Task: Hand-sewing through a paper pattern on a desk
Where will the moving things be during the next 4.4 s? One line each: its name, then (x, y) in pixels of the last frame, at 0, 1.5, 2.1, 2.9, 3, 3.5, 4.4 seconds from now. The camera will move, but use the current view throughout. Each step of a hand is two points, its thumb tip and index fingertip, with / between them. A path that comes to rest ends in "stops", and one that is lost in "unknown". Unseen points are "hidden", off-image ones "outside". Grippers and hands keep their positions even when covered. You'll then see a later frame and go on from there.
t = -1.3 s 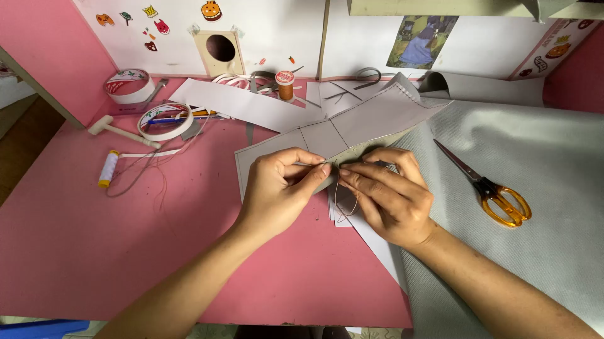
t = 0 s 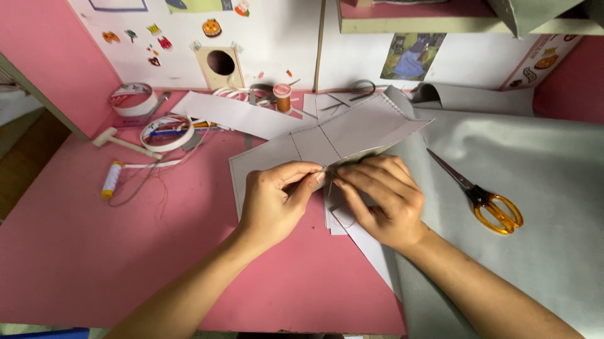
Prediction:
white paper pattern stitched to grey fabric: (321, 147) (319, 156) (322, 162) (327, 163) (326, 166) (326, 174) (322, 170)
sewing needle with orange thread: (330, 169) (345, 184) (343, 192) (462, 101) (513, 92) (362, 152) (337, 184)
left hand: (317, 176)/(326, 172) (321, 191)/(336, 191) (328, 200)/(334, 200) (332, 211)/(336, 211) (336, 218)/(335, 220) (347, 228)/(352, 227) (327, 220)/(311, 233)
right hand: (339, 182)/(336, 174) (344, 164)/(334, 176) (337, 176)/(339, 188) (465, 105)/(462, 105) (518, 91)/(521, 99) (361, 152)/(361, 152) (343, 189)/(343, 191)

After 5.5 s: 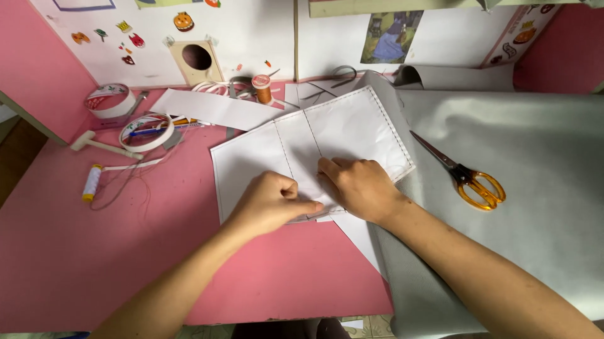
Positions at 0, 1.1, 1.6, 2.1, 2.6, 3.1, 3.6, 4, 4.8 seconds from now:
sewing needle with orange thread: (319, 169) (320, 194) (318, 200) stops
left hand: (319, 210)/(277, 206) (300, 220)/(310, 218) (300, 219)/(307, 219) (298, 220)/(307, 220) (298, 220)/(307, 218) (299, 219)/(307, 218) (311, 210)/(301, 221) (304, 212)/(300, 222) (310, 199)/(301, 209)
right hand: (326, 179)/(321, 168) (330, 193)/(320, 197) (323, 205)/(319, 200) (320, 206)/(317, 200) (319, 205)/(319, 202) (320, 205)/(319, 201) (319, 202)/(323, 199) (322, 199)/(329, 199) (321, 201)/(330, 201)

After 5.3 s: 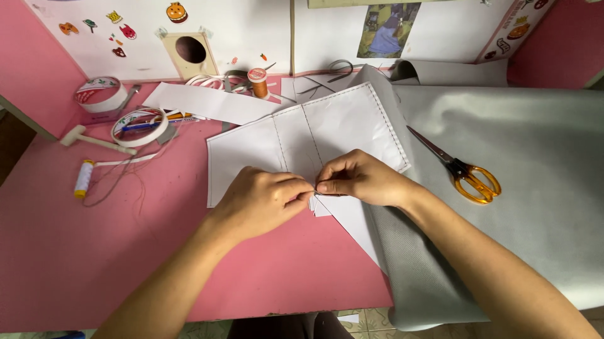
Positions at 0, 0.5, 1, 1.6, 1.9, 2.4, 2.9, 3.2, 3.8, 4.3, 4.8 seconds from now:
white paper pattern stitched to grey fabric: (299, 149) (300, 147) (295, 142) (277, 129) (267, 129) (274, 131) (275, 138) (274, 136) (282, 143) (285, 156) (286, 156)
sewing needle with orange thread: (314, 191) (313, 187) (307, 174) (353, 115) (447, 77) (449, 76) (342, 135) (380, 105) (417, 91) (364, 115) (316, 182)
left hand: (304, 186)/(303, 196) (303, 184)/(307, 189) (299, 178)/(303, 175) (277, 154)/(280, 151) (278, 149)/(279, 154) (287, 156)/(289, 160) (296, 163)/(300, 163) (298, 164)/(300, 165) (305, 174)/(310, 172) (308, 206)/(324, 196) (310, 210)/(316, 203)
right hand: (316, 190)/(319, 194) (317, 182)/(317, 187) (311, 180)/(313, 177) (360, 126)/(367, 137) (443, 77)/(453, 85) (447, 70)/(455, 77) (342, 133)/(342, 131) (383, 102)/(382, 103) (420, 96)/(422, 89) (372, 122)/(367, 101) (339, 176)/(319, 176)

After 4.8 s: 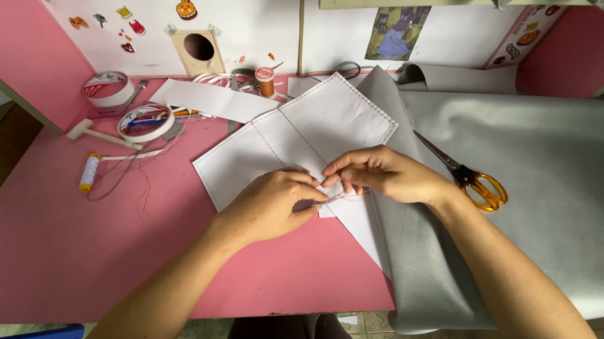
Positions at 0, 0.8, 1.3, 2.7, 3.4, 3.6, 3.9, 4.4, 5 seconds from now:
white paper pattern stitched to grey fabric: (293, 155) (292, 156) (292, 157) (296, 152) (293, 143) (293, 137) (298, 140) stops
sewing needle with orange thread: (322, 183) (327, 196) (328, 195) (325, 191) (341, 139) (331, 148) (321, 149) stops
left hand: (314, 210)/(321, 204) (313, 213)/(320, 207) (313, 213)/(319, 208) (309, 196)/(313, 202) (308, 170)/(313, 172) (300, 164)/(305, 164) stops
right hand: (345, 177)/(325, 177) (331, 191)/(326, 195) (329, 190)/(324, 192) (329, 187)/(332, 196) (349, 139)/(345, 140) (341, 156)/(335, 153) (332, 162)/(324, 154) stops

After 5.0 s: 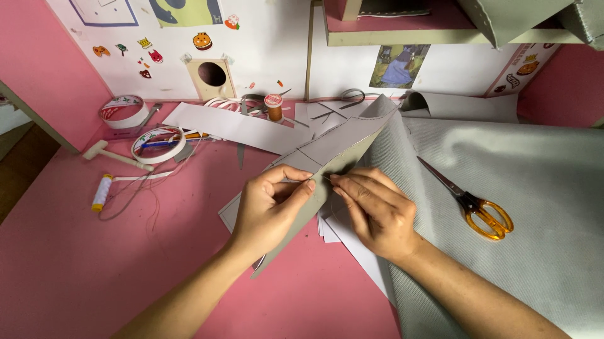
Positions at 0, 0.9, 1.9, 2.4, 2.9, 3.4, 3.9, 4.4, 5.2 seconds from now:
white paper pattern stitched to grey fabric: (304, 169) (303, 170) (300, 171) (299, 180) (301, 188) (303, 187) (297, 186) (296, 185) (294, 193)
sewing needle with orange thread: (327, 177) (322, 182) (327, 187) (332, 202) (452, 122) (499, 102) (336, 169) (333, 172) (344, 163)
left hand: (308, 189)/(311, 185) (316, 189)/(312, 186) (319, 194)/(324, 196) (327, 212)/(333, 216) (324, 219)/(328, 226) (335, 249)/(333, 238) (338, 221)/(335, 221) (337, 225)/(334, 229) (319, 193)/(315, 195)
right hand: (338, 188)/(330, 181) (330, 188)/(326, 184) (332, 188)/(333, 192) (334, 200)/(338, 209) (454, 123)/(446, 134) (505, 105)/(494, 110) (347, 186)/(342, 177) (346, 191)/(336, 176) (347, 186)/(346, 175)

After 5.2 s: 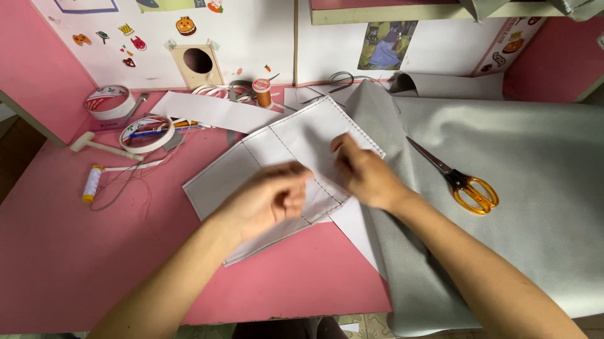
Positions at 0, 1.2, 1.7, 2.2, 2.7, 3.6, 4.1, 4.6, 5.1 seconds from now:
white paper pattern stitched to grey fabric: (285, 176) (284, 174) (285, 175) (285, 175) (285, 174) (287, 174) (287, 171) (289, 167) (286, 160)
sewing needle with orange thread: (333, 145) (316, 212) (315, 212) (315, 212) (316, 211) (315, 208) (318, 204) (317, 203) (309, 190)
left hand: (309, 174)/(305, 176) (316, 243)/(299, 225) (308, 229)/(297, 232) (298, 223)/(294, 242) (296, 220)/(289, 242) (299, 215)/(297, 228) (296, 212)/(290, 223) (306, 202)/(299, 213) (298, 194)/(305, 193)
right hand: (337, 167)/(336, 156) (317, 216)/(311, 213) (317, 215)/(311, 212) (317, 215)/(314, 212) (318, 212)/(317, 212) (317, 212)/(316, 210) (317, 198)/(319, 204) (321, 201)/(319, 204) (353, 144)/(349, 127)

